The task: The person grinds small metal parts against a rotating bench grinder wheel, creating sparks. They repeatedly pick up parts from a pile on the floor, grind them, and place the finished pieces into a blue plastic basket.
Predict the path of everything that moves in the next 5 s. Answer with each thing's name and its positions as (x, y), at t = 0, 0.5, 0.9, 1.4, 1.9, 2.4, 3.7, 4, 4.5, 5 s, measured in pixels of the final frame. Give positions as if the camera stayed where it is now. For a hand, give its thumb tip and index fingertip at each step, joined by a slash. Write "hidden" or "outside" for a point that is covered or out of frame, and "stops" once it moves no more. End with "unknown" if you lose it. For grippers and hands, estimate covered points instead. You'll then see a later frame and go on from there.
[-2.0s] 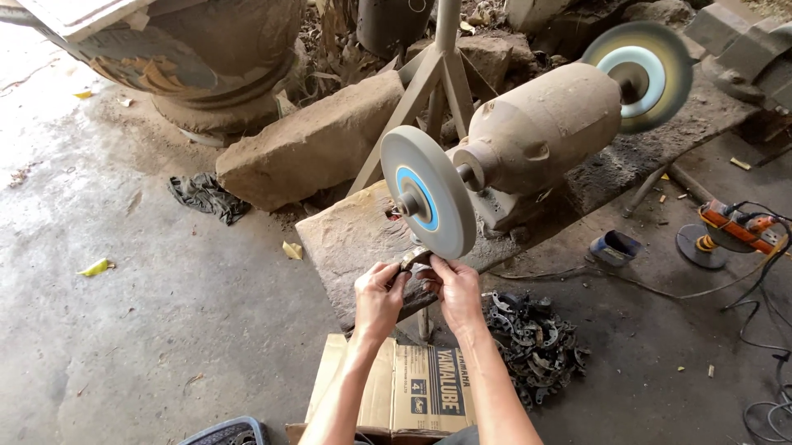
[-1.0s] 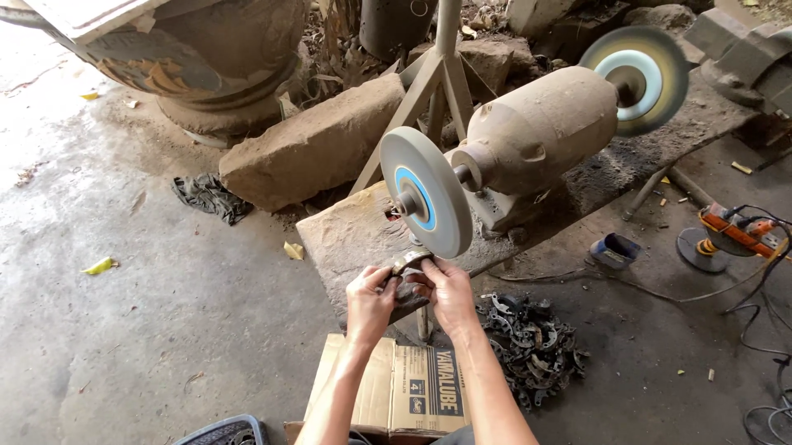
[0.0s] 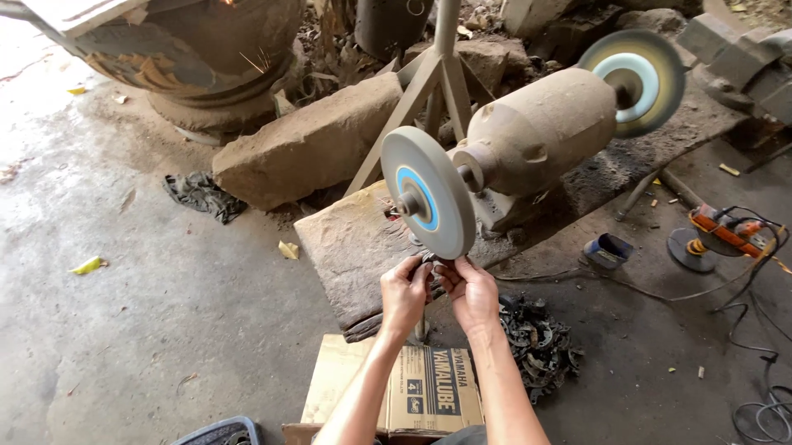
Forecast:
curved metal clutch shoe: (437, 261) (446, 262) (449, 263) (435, 260) (419, 259) (412, 258) (412, 258) (411, 257) (450, 264) (419, 263)
left hand: (424, 266)/(430, 263) (436, 264)/(443, 268) (440, 262)/(447, 266) (431, 268)/(436, 267) (410, 272)/(410, 263) (401, 274)/(402, 266) (402, 281)/(404, 272) (401, 278)/(404, 270) (431, 263)/(435, 263) (412, 285)/(418, 284)
right hand: (460, 253)/(453, 252) (472, 250)/(465, 251) (475, 248)/(467, 251) (464, 254)/(458, 253) (442, 259)/(437, 258) (433, 259)/(428, 258) (430, 254)/(425, 254) (430, 256)/(425, 255) (469, 264)/(460, 267) (436, 257)/(433, 257)

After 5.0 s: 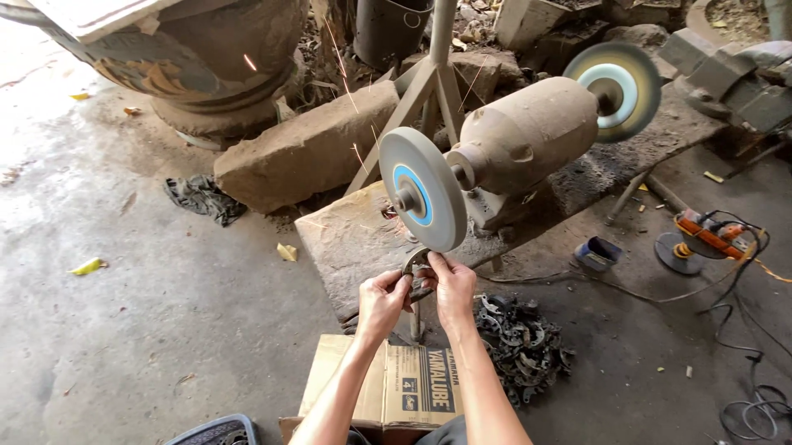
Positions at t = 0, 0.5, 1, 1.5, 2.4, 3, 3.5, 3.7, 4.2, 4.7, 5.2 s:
curved metal clutch shoe: (415, 258) (427, 257) (420, 256) (385, 285) (301, 369) (411, 258) (404, 251) (404, 252) (405, 252) (400, 257) (408, 251)
left hand: (408, 279)/(413, 279) (403, 267)/(412, 258) (402, 266)/(409, 257) (376, 319)/(377, 302) (287, 405)/(299, 381) (398, 275)/(406, 278) (396, 270)/(399, 277) (398, 269)/(400, 275) (395, 268)/(399, 269) (388, 273)/(390, 270) (401, 264)/(404, 266)
right hand: (431, 253)/(428, 253) (444, 262)/(441, 263) (441, 256)/(439, 258) (399, 276)/(393, 280) (320, 361)/(309, 352) (429, 257)/(428, 254) (419, 251)/(418, 250) (419, 249)/(417, 250) (419, 252)/(417, 250) (413, 261)/(410, 258) (425, 253)/(422, 254)

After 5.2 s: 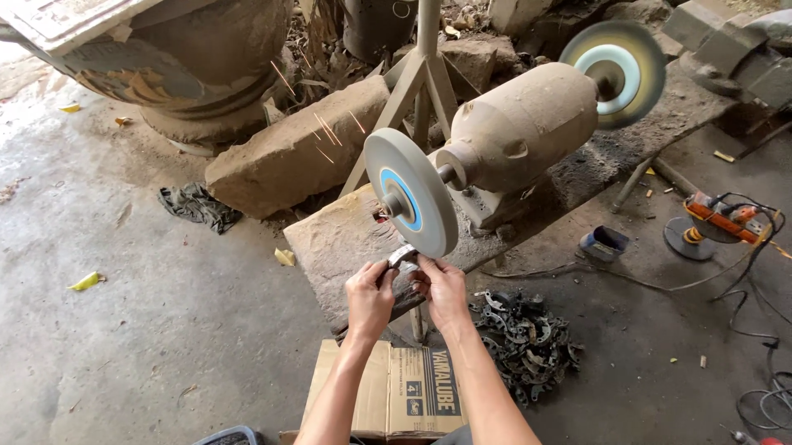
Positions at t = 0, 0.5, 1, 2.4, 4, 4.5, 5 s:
curved metal clutch shoe: (401, 255) (405, 264) (409, 261) outside hidden hidden hidden
curved metal clutch shoe: hidden hidden hidden hidden hidden (527, 379) (534, 352)
left hand: (394, 269)/(396, 271) (387, 274)/(390, 265) (394, 277)/(398, 270) outside unknown
right hand: (419, 255)/(417, 255) (422, 266)/(419, 261) (433, 261)/(431, 258) (518, 347)/(512, 342) (530, 428)/(535, 430) (541, 377)/(544, 386) (542, 353)/(539, 347)

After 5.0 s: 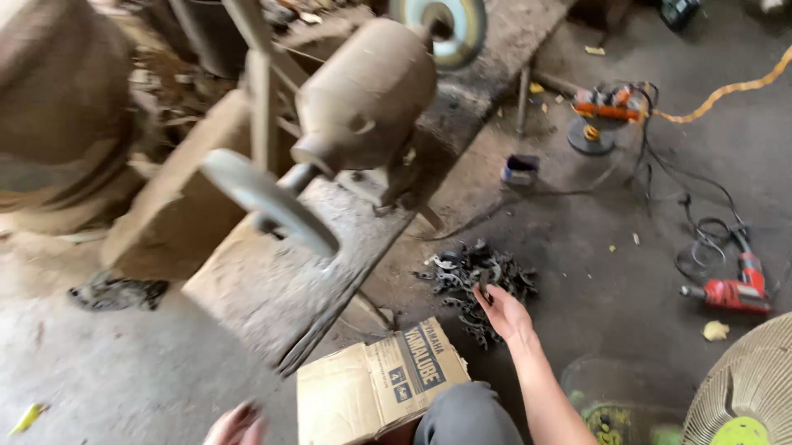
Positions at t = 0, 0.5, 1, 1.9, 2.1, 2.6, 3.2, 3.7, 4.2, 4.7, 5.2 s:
curved metal clutch shoe: (484, 292) (367, 264) (333, 259) (327, 257) (321, 258) (322, 258) (318, 260) (315, 260) (315, 262) (307, 268) (314, 265)
left hand: (270, 418)/(260, 396) (379, 296)/(374, 285) (321, 279)/(326, 279) (317, 259)/(320, 255) (310, 266)/(314, 262) (314, 263)/(317, 261) (315, 275)/(320, 273) (311, 279)/(318, 274) (317, 282)/(318, 277) (309, 295)/(309, 288) (318, 291)/(322, 286)
right hand: (491, 290)/(487, 286) (363, 264)/(369, 251) (350, 248)/(351, 249) (350, 240)/(350, 243) (342, 243)/(343, 245) (347, 242)/(346, 243) (339, 247)/(338, 245) (336, 248)/(334, 246) (335, 250)/(335, 248) (322, 258)/(321, 257) (330, 251)/(326, 255)

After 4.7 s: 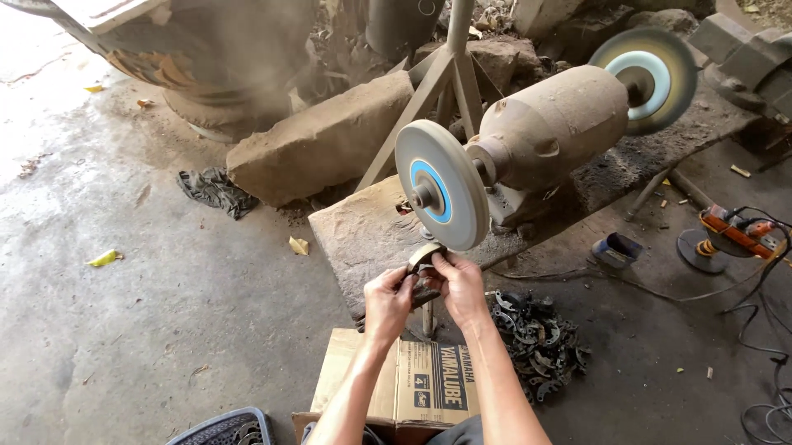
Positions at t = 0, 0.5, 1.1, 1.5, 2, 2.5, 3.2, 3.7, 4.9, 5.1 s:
curved metal clutch shoe: (422, 255) (428, 255) (432, 254) (425, 254) (428, 252) (418, 248) (457, 253) (459, 258) (445, 258) (455, 256)
left hand: (417, 279)/(420, 273) (423, 280)/(429, 277) (426, 273)/(433, 272) (416, 278)/(420, 275) (423, 274)/(426, 269) (408, 269)/(411, 262) (445, 253)/(450, 252) (447, 253)/(452, 250) (433, 267)/(437, 263) (443, 260)/(449, 255)
right hand: (437, 252)/(433, 250) (446, 250)/(439, 251) (451, 247)/(444, 246) (440, 253)/(434, 250) (448, 250)/(442, 248) (436, 250)/(429, 248) (480, 248)/(473, 249) (481, 243)/(474, 246) (467, 255)/(460, 257) (477, 251)/(470, 252)

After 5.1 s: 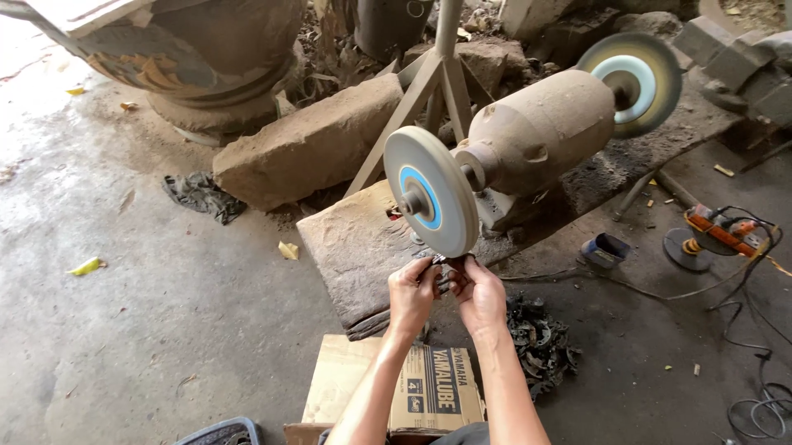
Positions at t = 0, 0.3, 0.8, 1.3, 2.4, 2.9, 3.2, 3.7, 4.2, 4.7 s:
curved metal clutch shoe: (445, 261) (434, 258) (421, 255) (418, 255) (414, 256) (421, 256) (426, 259) (412, 257) stops
left hand: (434, 265)/(440, 260) (425, 265)/(429, 259) (414, 268)/(416, 260) (411, 272)/(413, 264) (403, 275)/(405, 265) (415, 274)/(419, 269) (418, 273)/(419, 266) (403, 279)/(404, 273) (410, 281)/(412, 280) (399, 281)/(402, 279)
right hand: (468, 255)/(461, 256) (459, 254)/(450, 255) (445, 253)/(439, 254) (440, 254)/(437, 254) (431, 257)/(428, 254) (441, 253)/(439, 251) (447, 257)/(443, 255) (429, 259)/(425, 254) (431, 255)/(427, 252) (425, 258)/(421, 255)

